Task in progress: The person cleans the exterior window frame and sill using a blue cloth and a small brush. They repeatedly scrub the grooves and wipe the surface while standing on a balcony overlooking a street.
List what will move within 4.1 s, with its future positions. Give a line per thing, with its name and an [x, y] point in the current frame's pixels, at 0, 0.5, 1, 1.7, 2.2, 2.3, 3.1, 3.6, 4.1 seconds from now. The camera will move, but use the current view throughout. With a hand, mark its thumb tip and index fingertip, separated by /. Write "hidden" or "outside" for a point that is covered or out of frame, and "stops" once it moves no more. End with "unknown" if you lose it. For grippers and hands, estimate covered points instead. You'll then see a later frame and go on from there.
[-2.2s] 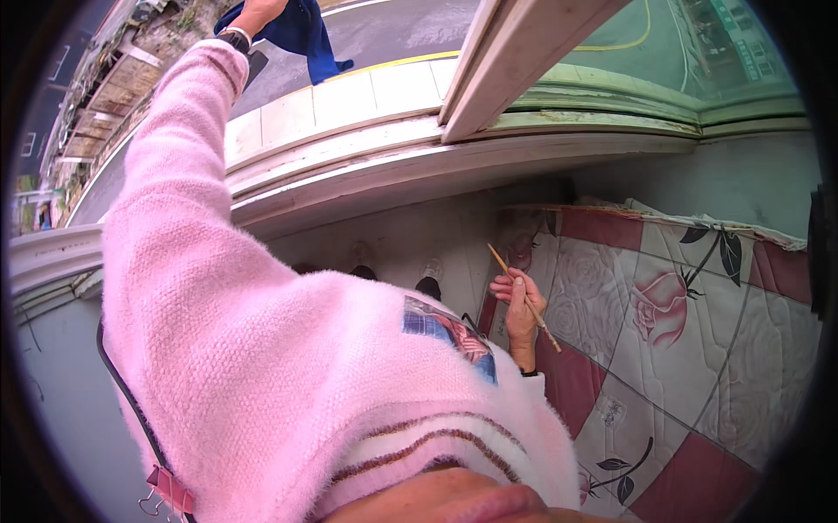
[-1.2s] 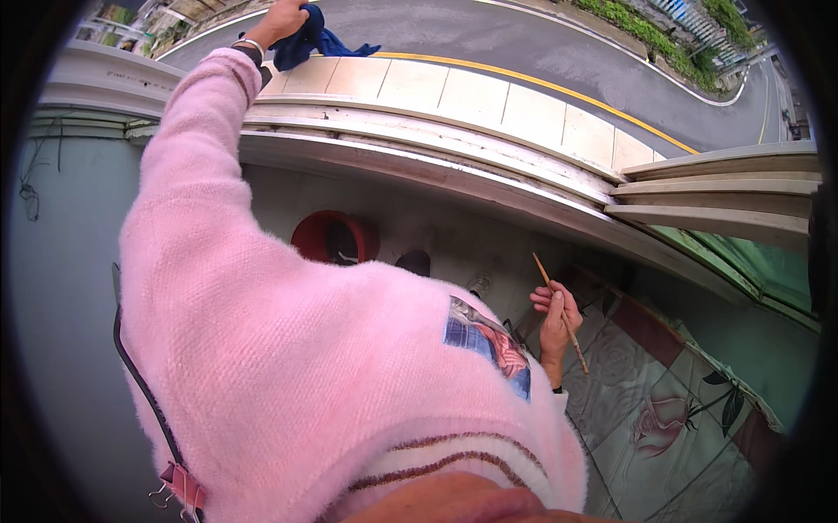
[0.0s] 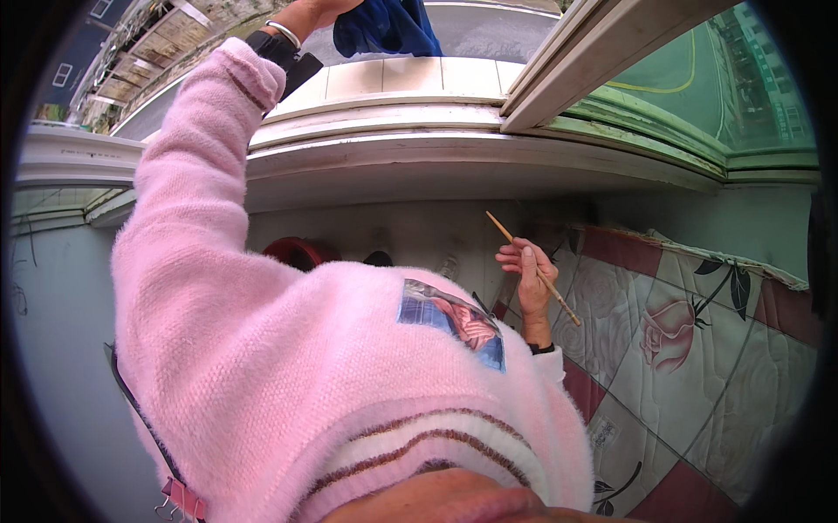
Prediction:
blue cloth: [388, 26] [252, 88] [219, 228] [497, 136] [498, 172] [496, 169] [428, 143] [319, 149] [261, 152]
thin wooden brush stick: [534, 267] [464, 134] [462, 83] [607, 183] [522, 99] [521, 92] [475, 61] [340, 68] [284, 81]
left hand: outside [230, 11]/outside [155, 231]/[178, 171] [497, 143]/[525, 131] [501, 129]/[519, 140] [501, 146]/[515, 154] [420, 179]/[437, 174] [318, 179]/[331, 171] [265, 179]/[277, 162]
right hand: [527, 247]/[514, 236] [433, 114]/[408, 99] [400, 55]/[346, 57] [585, 143]/[567, 123] [496, 89]/[501, 97] [486, 90]/[490, 100] [439, 76]/[430, 98] [311, 84]/[311, 109] [253, 99]/[256, 110]

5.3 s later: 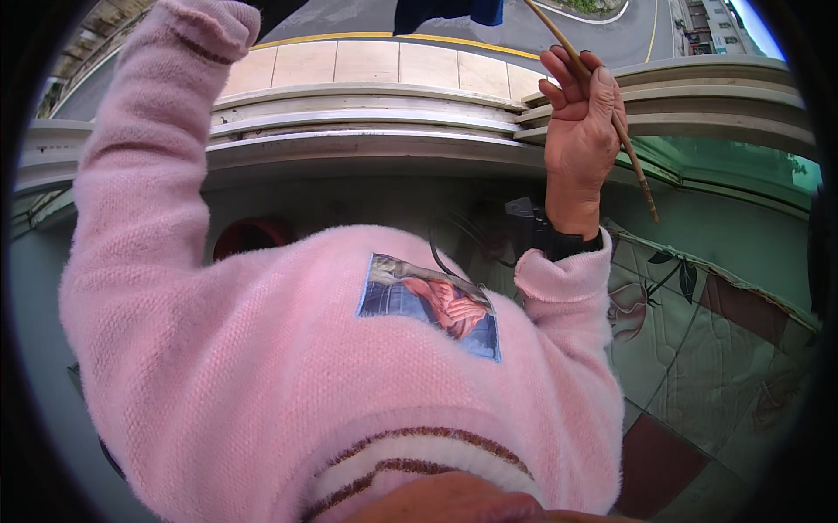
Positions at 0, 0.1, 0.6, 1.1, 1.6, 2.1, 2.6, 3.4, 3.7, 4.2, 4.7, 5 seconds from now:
blue cloth: [445, 12] [433, 3] outside [446, 58] [496, 161] [452, 151] [485, 157] [502, 179] [469, 176] [460, 163] [414, 157] [454, 159]
thin wooden brush stick: [602, 98] [601, 125] [571, 135] [565, 143] [608, 212] [565, 144] [560, 204] [558, 161] [513, 121] [540, 132] [505, 130] [550, 169]
left hand: outside outside outside outside [484, 121]/[509, 127] [429, 126]/[450, 125] [490, 166]/[495, 159] [497, 205]/[508, 190] [461, 188]/[473, 180] [449, 213]/[467, 198] [395, 210]/[413, 197] [410, 200]/[426, 192]
right hand: [611, 68]/[579, 48] [605, 93]/[577, 72] [555, 98]/[533, 82] [532, 97]/[505, 78] [585, 163]/[573, 150] [534, 128]/[534, 133] [527, 167]/[512, 161] [523, 131]/[526, 136] [500, 121]/[509, 130] [486, 122]/[487, 135] [462, 117]/[444, 131] [515, 139]/[512, 147]

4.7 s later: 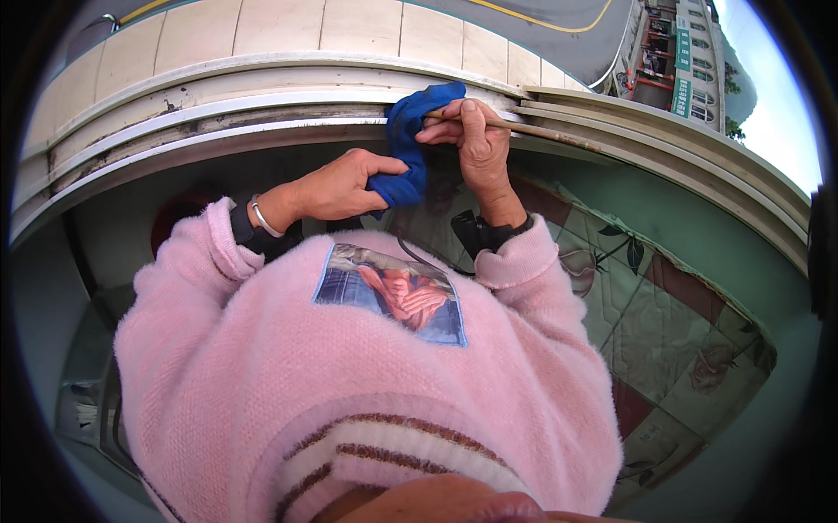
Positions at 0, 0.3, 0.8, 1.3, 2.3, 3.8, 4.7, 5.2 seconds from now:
blue cloth: [409, 141] [456, 149] [465, 135] [466, 140] [402, 106] [145, 174] [112, 174] [95, 215]
thin wooden brush stick: [515, 127] [546, 166] [529, 155] [537, 92] [555, 82] [326, 13] [179, 45] [132, 91]
left hand: [387, 202]/[406, 187] [405, 192]/[421, 182] [428, 174]/[449, 157] [439, 181]/[452, 169] [379, 125]/[390, 94] [114, 196]/[111, 168] [131, 200]/[108, 173] [82, 243]/[72, 228]
right hand: [471, 105]/[444, 114] [515, 131]/[507, 135] [512, 118]/[513, 115] [508, 93]/[517, 104] [506, 77]/[497, 86] [273, 21]/[253, 47] [100, 106]/[97, 103] [98, 151]/[107, 150]

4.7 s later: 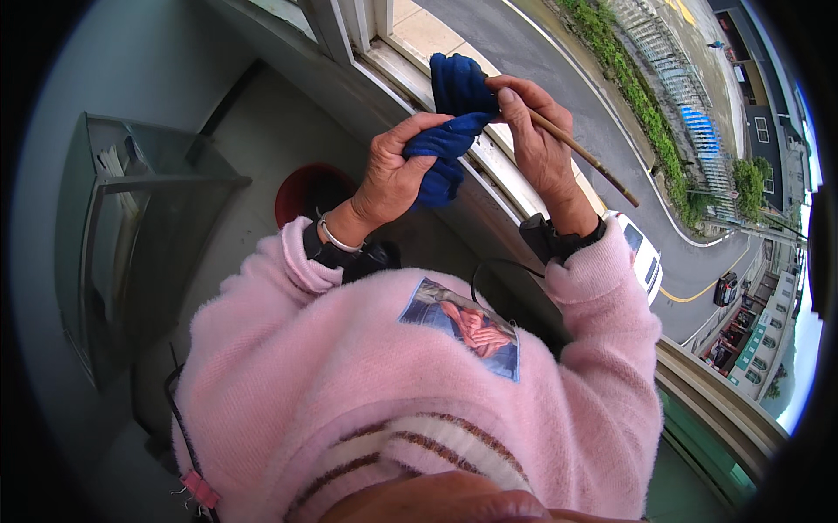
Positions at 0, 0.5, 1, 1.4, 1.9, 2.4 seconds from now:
blue cloth: [452, 124] [362, 109] [383, 117] [395, 131] [444, 181] [439, 227]
thin wooden brush stick: [563, 136] [483, 99] [519, 199] [518, 166] [535, 232] [506, 292]
left hand: [436, 150]/[454, 121] [332, 105]/[336, 87] [334, 105]/[336, 86] [360, 117]/[362, 100] [418, 183]/[426, 166] [410, 231]/[433, 219]
right hand: [501, 93]/[488, 82] [428, 92]/[423, 97] [476, 179]/[466, 178] [458, 147]/[447, 150] [485, 207]/[476, 208] [475, 258]/[470, 252]

